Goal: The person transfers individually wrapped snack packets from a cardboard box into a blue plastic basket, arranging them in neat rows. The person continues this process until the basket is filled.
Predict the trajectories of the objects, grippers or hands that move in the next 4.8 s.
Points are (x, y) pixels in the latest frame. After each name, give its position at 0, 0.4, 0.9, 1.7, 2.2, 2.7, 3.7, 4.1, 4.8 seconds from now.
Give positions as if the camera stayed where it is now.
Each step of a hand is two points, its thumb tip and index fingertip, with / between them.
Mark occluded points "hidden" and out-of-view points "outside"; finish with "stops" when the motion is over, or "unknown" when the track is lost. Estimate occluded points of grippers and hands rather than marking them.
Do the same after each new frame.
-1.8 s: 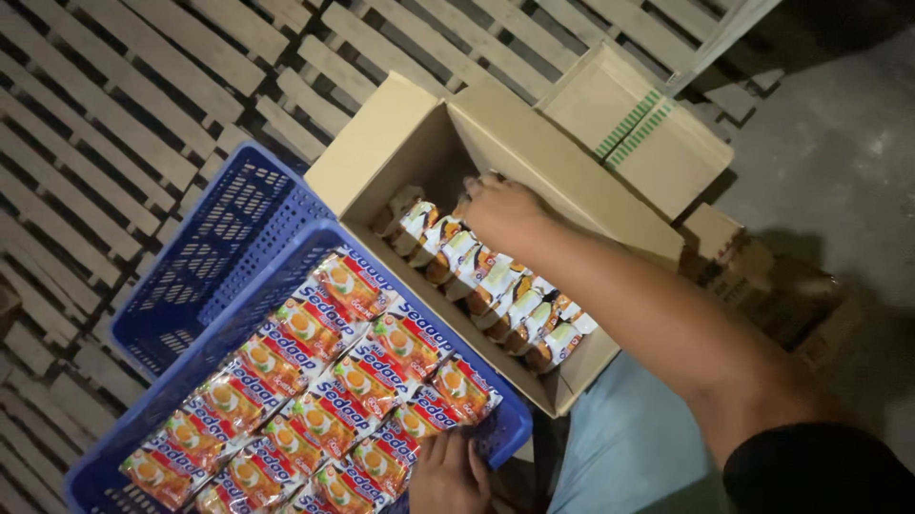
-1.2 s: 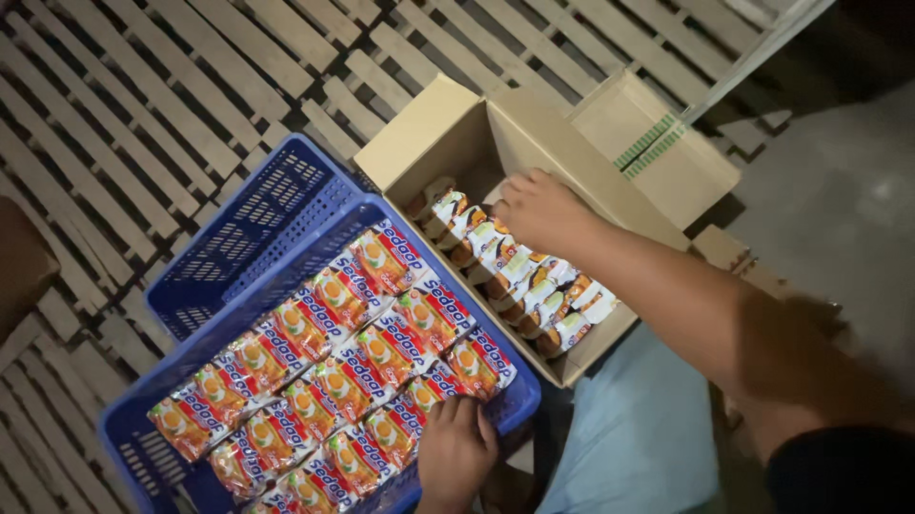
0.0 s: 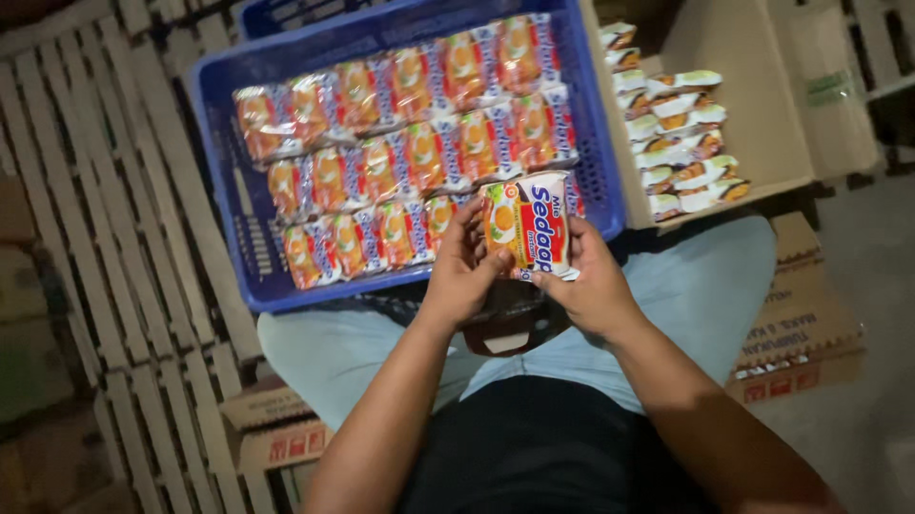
Mie Sedaap noodle packet: (526, 226) (436, 217) (371, 173) (382, 176) (387, 172) (387, 169) (383, 158) (386, 170) (387, 172)
left hand: (506, 251)/(481, 197) (418, 238)/(389, 202) (367, 190)/(342, 155) (375, 216)/(371, 181) (388, 199)/(382, 169) (418, 174)/(421, 167) (410, 182)/(407, 146) (397, 188)/(390, 150) (383, 193)/(373, 154)
right hand: (534, 279)/(555, 225) (535, 223)/(548, 182) (545, 229)/(548, 221) (555, 231)/(555, 228) stops

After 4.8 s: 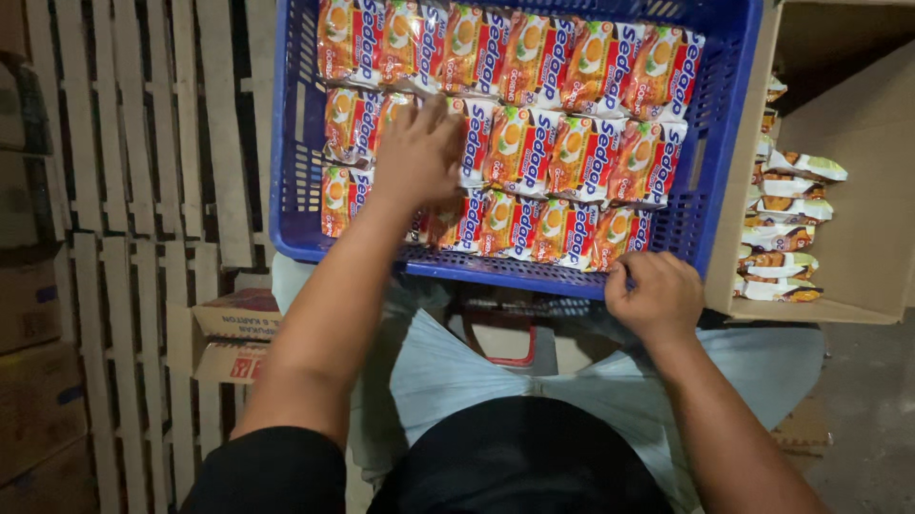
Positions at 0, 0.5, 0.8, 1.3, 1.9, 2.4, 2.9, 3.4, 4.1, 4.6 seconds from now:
Mie Sedaap noodle packet: (809, 166) (809, 166) (809, 166) (809, 166) (784, 123) (849, 105) (807, 220) (552, 256) (398, 138) (395, 133)
left hand: (454, 166)/(460, 120) (468, 168)/(468, 120) (552, 234)/(558, 196) (589, 268)/(577, 244) (572, 270)/(558, 257) (582, 271)/(566, 264) (590, 273)/(589, 266) (530, 266)/(516, 216) (377, 145)/(371, 129) (395, 177)/(393, 130)
right hand: (618, 267)/(623, 270) (615, 268)/(622, 267) (609, 264)/(615, 264) (852, 261)/(824, 232) (788, 142)/(794, 116) (861, 152)/(872, 140) (807, 265)/(837, 250) (592, 289)/(608, 263) (608, 255)/(619, 247) (616, 261)/(621, 255)

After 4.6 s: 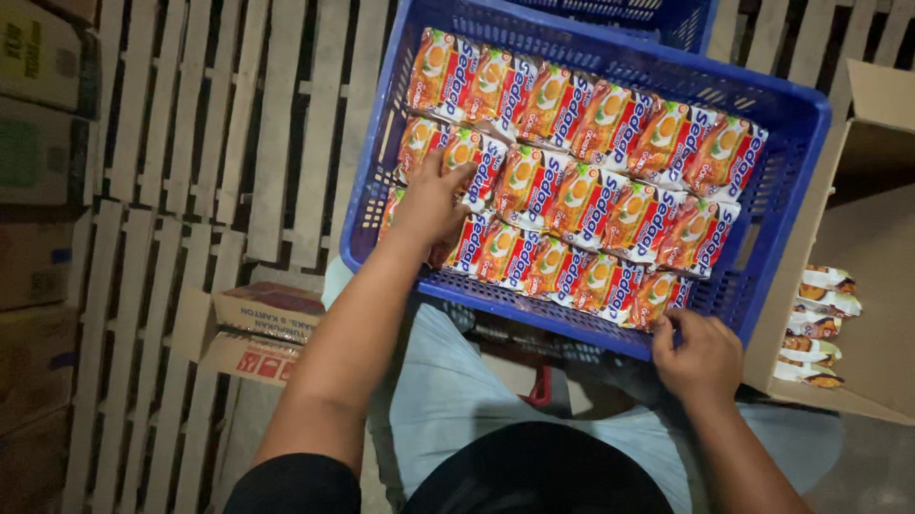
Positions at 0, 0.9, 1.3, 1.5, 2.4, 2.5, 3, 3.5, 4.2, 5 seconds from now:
Mie Sedaap noodle packet: (826, 278) (826, 278) (826, 278) (826, 278) (826, 278) (826, 278) (826, 278) (804, 259) (842, 392) (516, 278)
left hand: (465, 209)/(473, 166) (443, 199)/(439, 167) (463, 208)/(475, 164) (471, 204)/(485, 166) (654, 330)/(654, 305) (668, 332)/(661, 305) (654, 324)/(646, 295) (653, 328)/(651, 306) (647, 345)/(663, 324) (490, 294)/(485, 248)
right hand: (663, 322)/(668, 317) (666, 321)/(670, 318) (664, 320)/(669, 317) (666, 321)/(671, 318) (694, 349)/(689, 334) (759, 366)/(752, 350) (847, 318)/(830, 301) (807, 276)/(793, 264) (836, 446)/(843, 403) (667, 335)/(675, 311)

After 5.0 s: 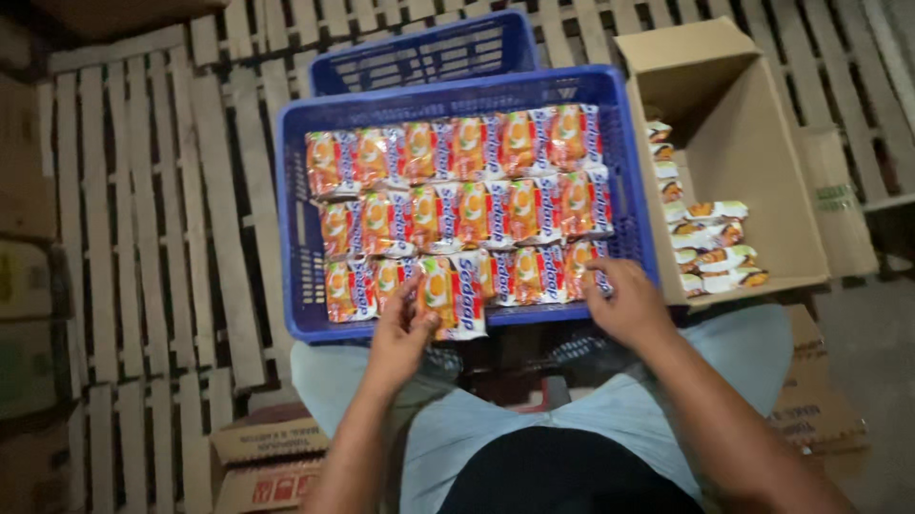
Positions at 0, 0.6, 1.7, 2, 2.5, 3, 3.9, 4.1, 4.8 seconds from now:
Mie Sedaap noodle packet: (450, 296) (336, 224) stops
Mie Sedaap noodle packet: (716, 211) (716, 211) (716, 211) (716, 211) (716, 211) (716, 211) (681, 222) (685, 214) (710, 269)
left hand: (433, 317)/(415, 280) (334, 241)/(315, 211) (338, 248)/(347, 214) (360, 235)/(354, 203) (559, 305)/(568, 291) (562, 291)/(554, 269) (549, 300)/(549, 286) (561, 292)/(558, 279) (573, 309)/(573, 280)
right hand: (590, 291)/(586, 268) (592, 286)/(588, 284) (596, 290)/(596, 285) (594, 288)/(593, 283) (598, 280)/(602, 259) (616, 275)/(619, 271) (695, 233)/(678, 212) (700, 218)/(685, 206) (717, 295)/(749, 265)

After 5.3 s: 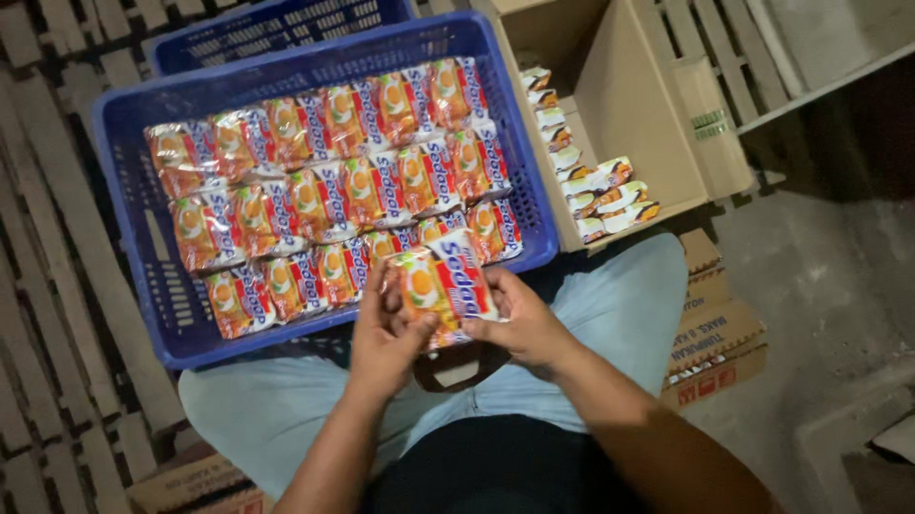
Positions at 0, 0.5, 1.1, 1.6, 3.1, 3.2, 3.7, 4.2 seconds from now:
Mie Sedaap noodle packet: (443, 290) (394, 259) (475, 226) (484, 220) (489, 227) stops
Mie Sedaap noodle packet: (600, 176) (600, 176) (600, 176) (600, 176) (600, 176) (600, 176) (606, 170) (573, 176)
left hand: (435, 320)/(382, 260) (388, 284)/(337, 230) (469, 244)/(443, 199) (467, 257)/(468, 224) (489, 235)/(468, 204) (490, 234)/(469, 202) (492, 245)/(471, 204) (488, 245)/(471, 209)
right hand: (462, 329)/(469, 281) (512, 235)/(536, 179) (540, 203)/(544, 175) (578, 197)/(575, 180) (579, 199)/(566, 193) (582, 206)/(567, 194) (636, 199)/(615, 189) (597, 176)/(581, 179)

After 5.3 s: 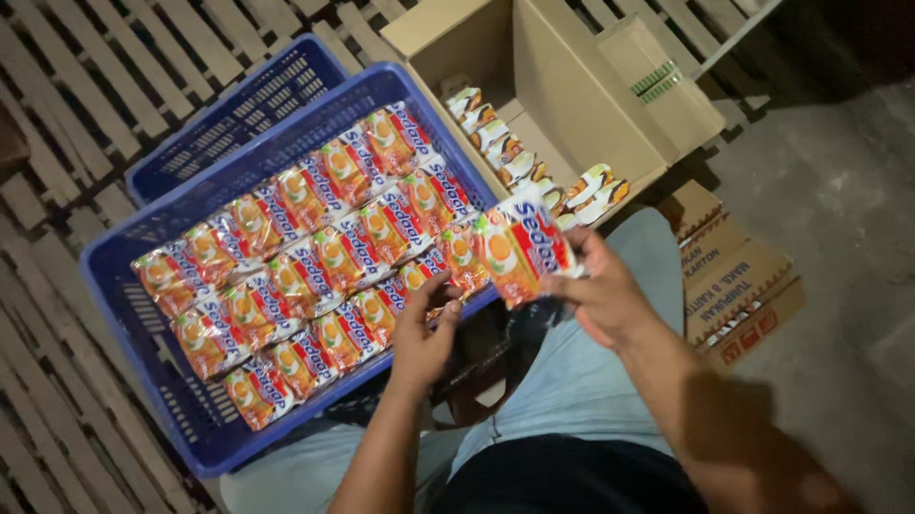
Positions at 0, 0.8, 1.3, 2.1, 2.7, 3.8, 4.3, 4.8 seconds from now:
Mie Sedaap noodle packet: (526, 247) (387, 297) (422, 292) (429, 285) (415, 271) (415, 281) stops
Mie Sedaap noodle packet: (589, 186) (589, 186) (589, 186) (589, 186) (589, 186) (589, 186) (559, 182) (563, 209)
left hand: (455, 306)/(448, 273) (363, 321)/(344, 295) (405, 308)/(398, 283) (410, 309)/(405, 272) (439, 279)/(432, 260) (451, 285)/(440, 261) (442, 293)/(437, 260) (453, 273)/(443, 255)
right hand: (531, 286)/(554, 242) (476, 240)/(472, 236) (480, 242)/(471, 237) (471, 233)/(467, 236) (477, 240)/(468, 236) (475, 257)/(467, 246) (589, 172)/(572, 179) (594, 194)/(585, 205)

